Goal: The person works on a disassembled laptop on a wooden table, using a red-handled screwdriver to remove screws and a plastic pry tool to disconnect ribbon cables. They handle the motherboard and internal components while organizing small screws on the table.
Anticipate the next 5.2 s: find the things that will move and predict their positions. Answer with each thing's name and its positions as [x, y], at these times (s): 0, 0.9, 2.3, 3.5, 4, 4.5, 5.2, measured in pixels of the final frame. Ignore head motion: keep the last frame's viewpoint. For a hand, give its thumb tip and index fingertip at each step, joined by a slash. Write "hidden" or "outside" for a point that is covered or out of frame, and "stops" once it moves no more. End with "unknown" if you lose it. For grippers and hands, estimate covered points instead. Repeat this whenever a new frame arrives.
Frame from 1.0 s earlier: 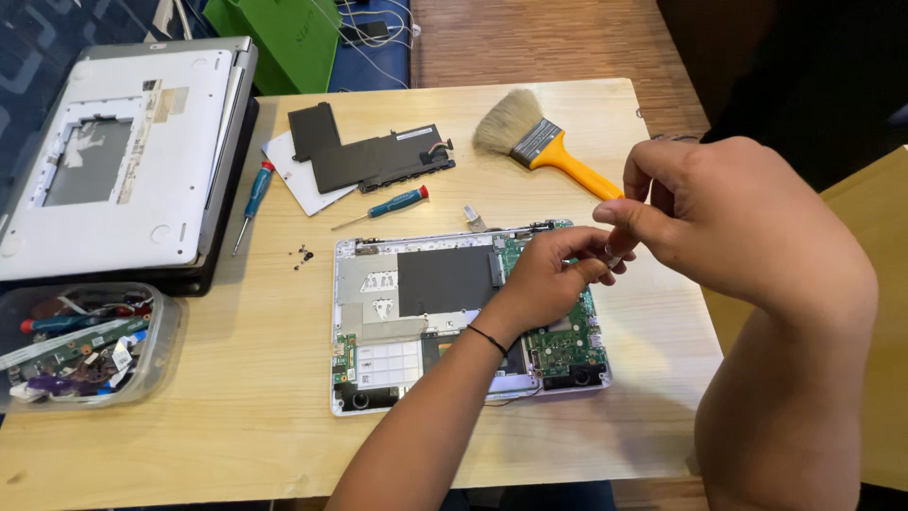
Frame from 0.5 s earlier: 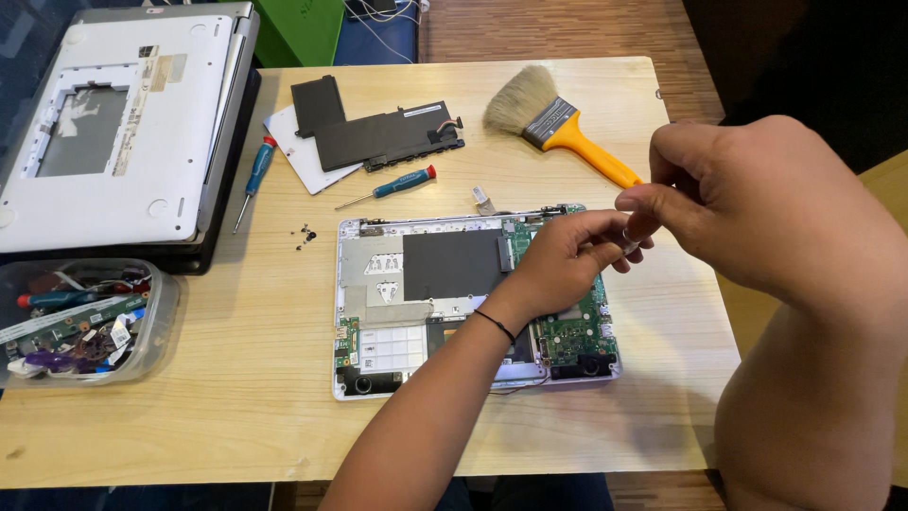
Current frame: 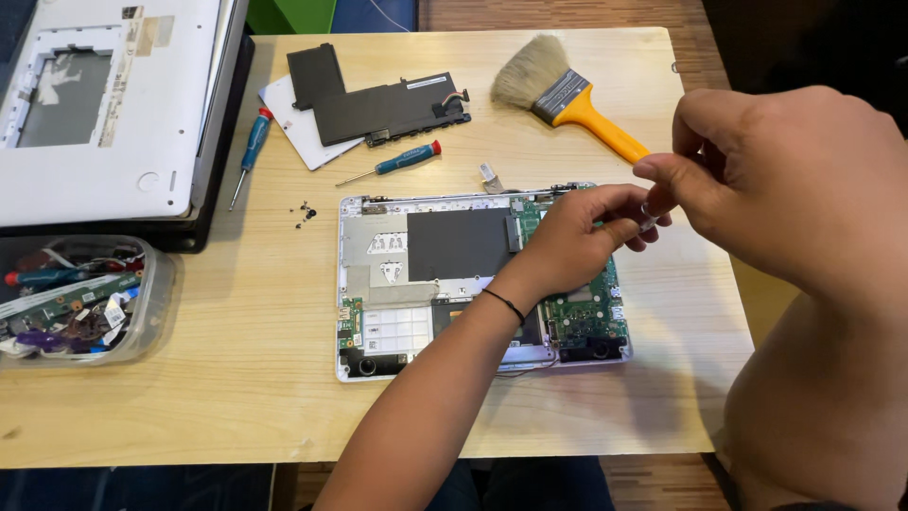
red-handled screwdriver: [654, 210] [648, 222] [680, 220] [671, 218] [681, 206] hidden hidden
left hand: [634, 226]/[663, 214] [641, 242]/[647, 228] [669, 242]/[634, 239] [667, 244]/[658, 223] [658, 242]/[660, 215] [668, 250]/[650, 236] [629, 234]/[622, 222]
right hand: [657, 163]/[711, 179] [720, 238]/[665, 225] [670, 227]/[714, 190] [704, 223]/[676, 194] [691, 216]/[696, 168] [657, 185]/[716, 223] [619, 231]/[652, 206]

